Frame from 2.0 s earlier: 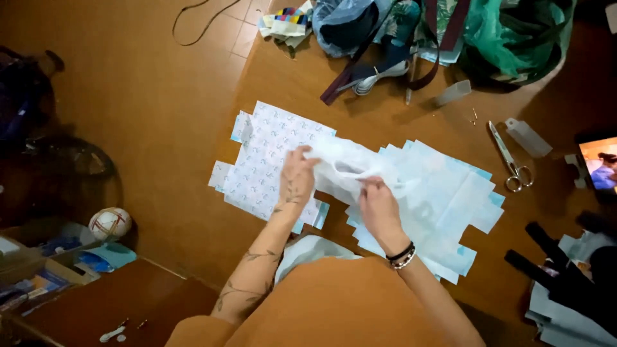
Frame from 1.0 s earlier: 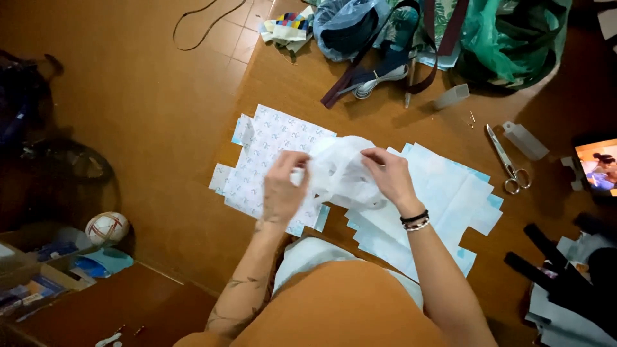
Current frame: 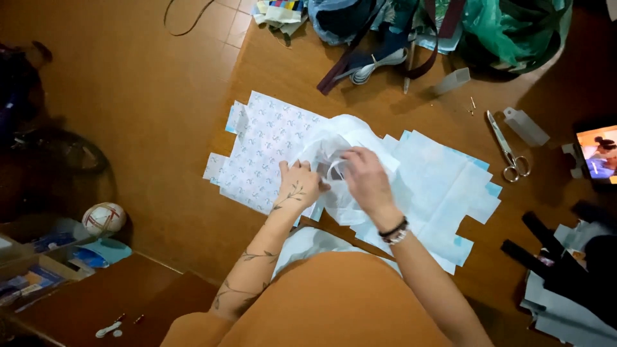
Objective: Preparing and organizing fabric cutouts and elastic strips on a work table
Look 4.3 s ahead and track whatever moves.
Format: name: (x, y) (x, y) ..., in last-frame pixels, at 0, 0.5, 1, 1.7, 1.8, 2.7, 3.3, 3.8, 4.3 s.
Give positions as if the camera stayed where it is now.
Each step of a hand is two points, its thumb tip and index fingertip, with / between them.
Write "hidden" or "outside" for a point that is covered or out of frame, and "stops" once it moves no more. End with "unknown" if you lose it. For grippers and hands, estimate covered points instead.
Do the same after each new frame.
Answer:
white plastic bag: (345, 159) (350, 157) (353, 159) (351, 159) (348, 159) (356, 157) (363, 156) (371, 153) (371, 153)
long white strip: hidden hidden hidden hidden hidden (511, 136) (469, 143) (337, 174) (309, 156)
looped white strip: hidden hidden hidden hidden hidden (541, 156) (482, 156) (426, 113) (416, 112)
left hand: (328, 186)/(316, 183) (327, 180)/(317, 179) (343, 178)/(336, 174) (327, 157)/(331, 152) (334, 162)/(340, 154) (320, 153)/(308, 131) (322, 165)/(320, 177) (336, 206)/(349, 169) (282, 171)/(257, 107)
right hand: (348, 169)/(346, 152) (370, 155)/(373, 124) (366, 160)/(383, 135) (382, 142)/(383, 138) (373, 137)/(373, 132) (605, 163)/(595, 138) (516, 170)/(507, 171) (387, 182)/(400, 164) (378, 215)/(370, 211)

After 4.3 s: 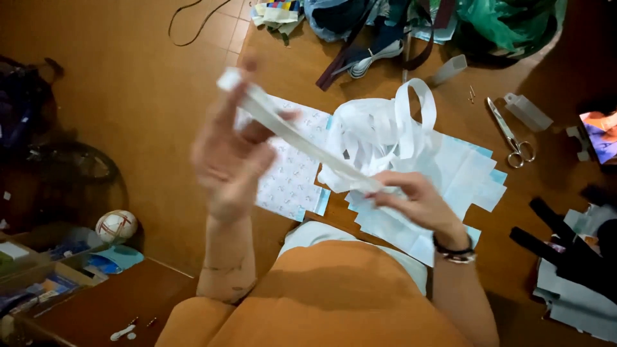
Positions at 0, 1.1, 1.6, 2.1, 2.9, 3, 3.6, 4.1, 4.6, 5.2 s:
white plastic bag: (371, 140) (371, 140) (371, 140) (371, 140) (371, 140) (371, 140) (371, 140) (374, 145) (385, 153) (376, 153)
long white strip: (307, 145) (378, 160) (422, 176) (495, 214) (356, 196) (353, 195) (372, 219) stops
looped white strip: (413, 101) (413, 101) (413, 101) (413, 101) (413, 101) (413, 101) (413, 101) (427, 110) (474, 156) (417, 163)
left hand: (274, 146)/(246, 84) (182, 107)/(165, 94) (415, 185)/(421, 186) (494, 266)/(485, 265) (378, 211)/(378, 207) (382, 203)/(385, 196) (386, 227)/(382, 213) (352, 165)/(346, 155) (355, 154)/(353, 151) (358, 156)/(361, 149)
right hand: (376, 198)/(369, 195) (606, 212)/(583, 221) (499, 207)/(495, 187) outside (551, 212)/(550, 210) (538, 207)/(549, 197) (403, 145)/(414, 130) (448, 125)/(447, 125) (581, 148)/(591, 154) (476, 156)/(484, 157)

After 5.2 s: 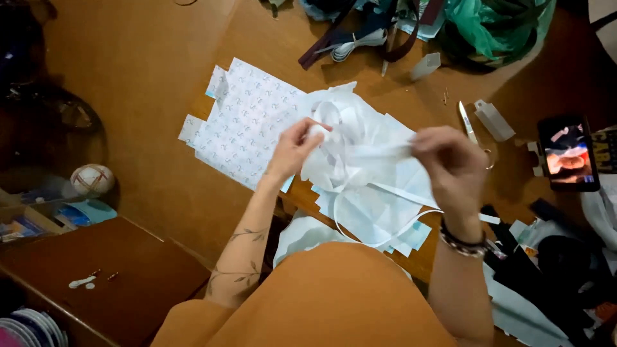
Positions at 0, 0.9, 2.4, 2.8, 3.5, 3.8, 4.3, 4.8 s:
white plastic bag: (339, 137) (337, 138) outside (379, 67) stops
long white strip: (335, 207) (335, 207) (335, 207) (335, 207) (327, 193) (324, 199) (399, 210) (396, 176)
looped white strip: (371, 150) (346, 130) hidden hidden hidden hidden hidden hidden
left hand: (320, 136)/(324, 131) (344, 166)/(343, 145) outside (369, 64)/(377, 38) (353, 244)/(355, 227) (338, 240)/(341, 222) (328, 225)/(321, 218) (322, 163)/(312, 164)
right hand: (414, 147)/(420, 149) (361, 140)/(383, 121) outside (419, 138)/(427, 125) (496, 235)/(497, 236) (488, 221)/(489, 219) (523, 220)/(515, 213) (522, 217)/(521, 213)

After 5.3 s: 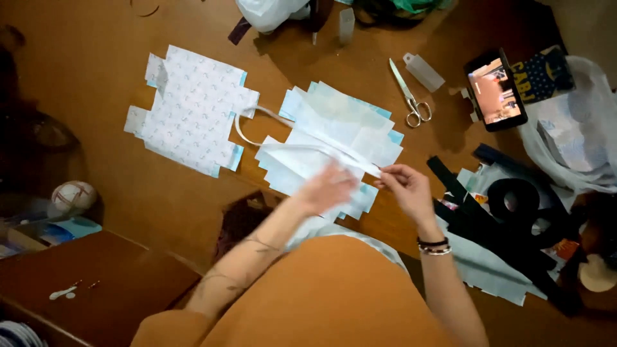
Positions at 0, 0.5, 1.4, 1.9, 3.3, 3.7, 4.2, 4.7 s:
long white strip: (304, 143) (300, 135) (320, 88) (336, 153) (329, 183) (321, 176) (324, 182) (350, 133)
left hand: (332, 164)/(341, 170) (354, 167)/(360, 167) (289, 116)/(291, 130) (299, 154)/(294, 168) (270, 165)/(288, 161) (261, 136)/(266, 137) (322, 140)/(311, 144) (314, 108)/(317, 102)
right hand: (384, 176)/(382, 169) (372, 176)/(372, 169) (381, 184)/(372, 181) (386, 168)/(373, 168) (378, 225)/(380, 220) (361, 213)/(363, 209) (328, 208)/(354, 153) (386, 152)/(385, 145)

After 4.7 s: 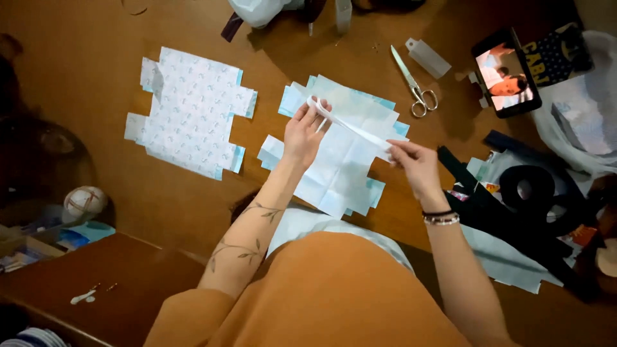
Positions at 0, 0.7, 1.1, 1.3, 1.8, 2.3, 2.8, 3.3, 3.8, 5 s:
long white strip: (352, 129) (359, 99) (359, 99) (360, 102) (358, 99) (358, 99) (361, 100) (364, 101) (363, 104) (342, 172)
left hand: (313, 107)/(315, 101) (329, 81)/(314, 88) (327, 80)/(314, 90) (326, 80)/(314, 90) (327, 82)/(316, 97) (328, 83)/(317, 97) (328, 83)/(315, 98) (328, 83)/(315, 97) (319, 89)/(302, 109) (302, 160)/(293, 176)
right hand: (390, 148)/(389, 141) (395, 120)/(401, 116) (401, 118)/(405, 117) (399, 118)/(406, 119) (400, 116)/(407, 118) (401, 115)/(408, 117) (403, 115)/(408, 117) (408, 118)/(407, 112) (406, 127)/(413, 118) (367, 185)/(372, 167)

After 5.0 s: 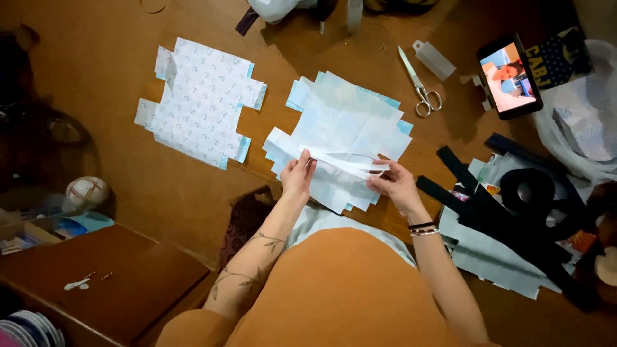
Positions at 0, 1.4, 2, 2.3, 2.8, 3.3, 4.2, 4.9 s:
long white strip: (345, 164) (359, 141) (353, 142) (354, 141) (355, 140) (369, 158) (358, 147) (373, 154)
left hand: (307, 151)/(296, 166) (368, 172)/(369, 168) (373, 182)/(381, 191) (377, 183)/(387, 183) (363, 165)/(392, 181) (349, 153)/(360, 141) (262, 118)/(274, 114) (266, 134)/(268, 129)
right hand: (370, 177)/(375, 160) (376, 181)/(385, 168) (381, 178)/(384, 174) (380, 176)/(388, 164) (370, 189)/(380, 176) (421, 173)/(435, 171) (463, 177)/(470, 177) (496, 174)/(503, 173)

